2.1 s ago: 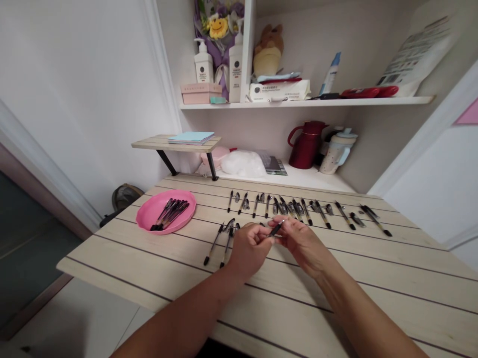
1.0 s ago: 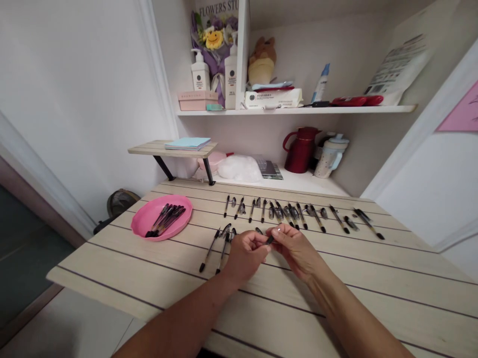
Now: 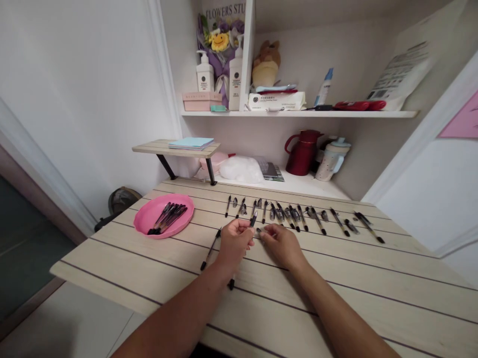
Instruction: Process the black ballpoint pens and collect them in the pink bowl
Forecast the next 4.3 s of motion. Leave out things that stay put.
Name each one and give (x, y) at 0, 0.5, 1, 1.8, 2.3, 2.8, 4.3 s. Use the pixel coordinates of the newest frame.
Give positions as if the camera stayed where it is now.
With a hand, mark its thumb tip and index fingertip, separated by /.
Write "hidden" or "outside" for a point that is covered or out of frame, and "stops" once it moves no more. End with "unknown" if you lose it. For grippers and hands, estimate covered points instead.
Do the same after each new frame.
black ballpoint pen: (244, 244) (256, 246) (260, 245) (260, 243) (215, 211) (170, 217) hidden
clear pen cap with black clip: (259, 232) (290, 220) (279, 223) (274, 229) (228, 197) hidden hidden
left hand: (255, 229)/(251, 227) (265, 242)/(262, 239) (268, 247)/(266, 241) (264, 248)/(265, 235) (218, 213)/(220, 206) (189, 212)/(189, 214) (243, 248)/(242, 252)
right hand: (262, 235)/(264, 234) (286, 221)/(289, 223) (278, 226)/(282, 228) (271, 233)/(277, 237) (268, 237)/(269, 241) (267, 243)/(265, 245) (264, 234)/(266, 236)

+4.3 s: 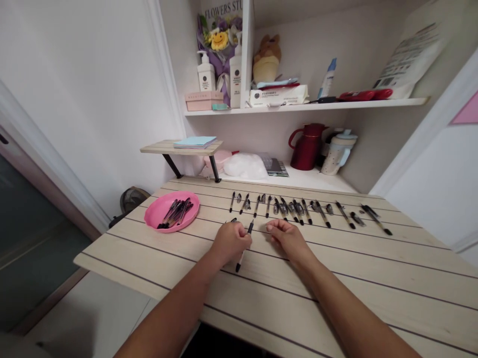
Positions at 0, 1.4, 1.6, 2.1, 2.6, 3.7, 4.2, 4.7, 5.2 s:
black ballpoint pen: (244, 248) (253, 253) (256, 243) (259, 237) (262, 237) (259, 238) (255, 238) (230, 233) (243, 231)
left hand: (246, 240)/(245, 243) (257, 247)/(254, 249) (258, 243)/(254, 244) (263, 239)/(257, 241) (266, 239)/(258, 240) (264, 240)/(258, 241) (261, 237)/(255, 240) (236, 216)/(236, 214) (249, 228)/(252, 227)
right hand: (267, 226)/(268, 229) (270, 225)/(272, 230) (269, 225)/(271, 231) (274, 221)/(275, 227) (274, 223)/(269, 223) (272, 225)/(271, 227) (269, 223)/(268, 223) (246, 234)/(250, 234) (255, 211)/(255, 211)

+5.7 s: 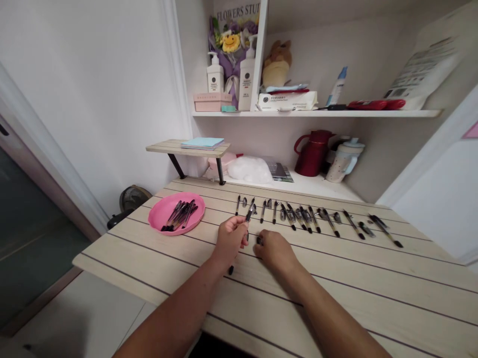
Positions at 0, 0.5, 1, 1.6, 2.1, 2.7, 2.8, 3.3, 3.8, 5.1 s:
black ballpoint pen: (242, 235) (257, 238) (257, 237) (256, 237) (185, 208) hidden hidden hidden hidden hidden
black ballpoint pen: hidden hidden hidden hidden (235, 253) (235, 252) (236, 251) (237, 244) (251, 250) (255, 239)
clear pen cap with black clip: (258, 240) (289, 212) (273, 224) (271, 225) (195, 198) hidden hidden hidden hidden hidden
left hand: (249, 225)/(250, 224) (263, 240)/(265, 237) (265, 241)/(263, 236) (261, 242)/(264, 241) (193, 206)/(191, 211) (245, 249)/(240, 243) (244, 250)/(241, 242) (239, 245)/(241, 241) (254, 249)/(257, 246) (253, 245)/(260, 237)
right hand: (259, 247)/(260, 245) (287, 212)/(287, 212) (271, 221)/(275, 226) (268, 224)/(274, 229) (264, 229)/(265, 234) (253, 240)/(249, 239) (248, 240)/(243, 236) (258, 226)/(258, 230) (272, 221)/(273, 225) (272, 221)/(268, 219)

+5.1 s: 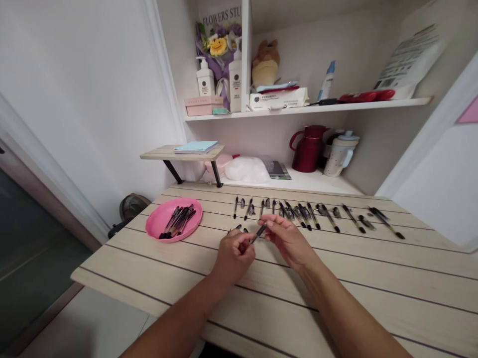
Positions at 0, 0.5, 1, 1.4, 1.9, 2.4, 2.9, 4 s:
black ballpoint pen: (252, 242) (253, 241) (252, 242) (253, 242) (250, 241) (239, 232) (242, 236) (238, 235)
left hand: (251, 248)/(258, 239) (253, 248)/(258, 238) (252, 248)/(258, 238) (252, 248)/(259, 239) (250, 247)/(257, 237) (241, 236)/(242, 230) (245, 241)/(247, 236) (245, 234)/(242, 234)
right hand: (267, 223)/(264, 220) (269, 222)/(262, 220) (265, 225)/(267, 227) (266, 223)/(269, 226) (264, 224)/(262, 222) (256, 221)/(259, 227) (255, 218)/(253, 214) (253, 228)/(255, 234)

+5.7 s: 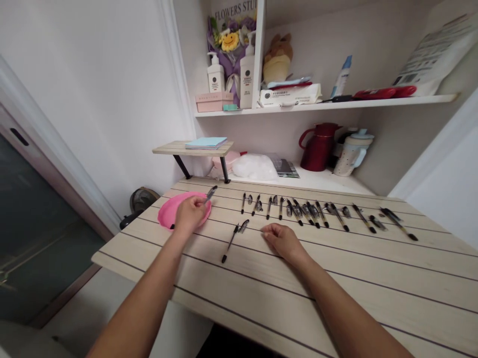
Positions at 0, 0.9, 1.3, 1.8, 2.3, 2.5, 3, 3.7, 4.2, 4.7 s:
black ballpoint pen: (230, 244) (230, 244) (229, 242) (226, 240) (238, 244) (241, 244) (244, 245) (248, 242) (249, 238) (252, 236)
left hand: (205, 208)/(206, 205) (235, 231)/(231, 227) (235, 236)/(232, 233) (231, 232)/(231, 235) (247, 234)/(246, 234) (249, 235)/(248, 236) (254, 239)/(252, 240) (256, 240)/(253, 237) stops

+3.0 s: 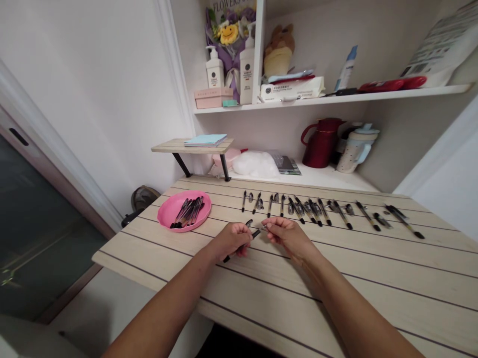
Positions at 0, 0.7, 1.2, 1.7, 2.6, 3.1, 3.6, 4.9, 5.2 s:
black ballpoint pen: (243, 245) (248, 242) (249, 238) (252, 236) (252, 235) (251, 232) (252, 234) (237, 231) (239, 231)
left hand: (254, 238)/(252, 239) (256, 239)/(253, 236) (258, 237)/(254, 233) (258, 238)/(255, 234) (256, 238)/(255, 235) (254, 236)/(254, 233) (255, 237)/(255, 235) (247, 233)/(243, 233) (249, 231)/(247, 233)

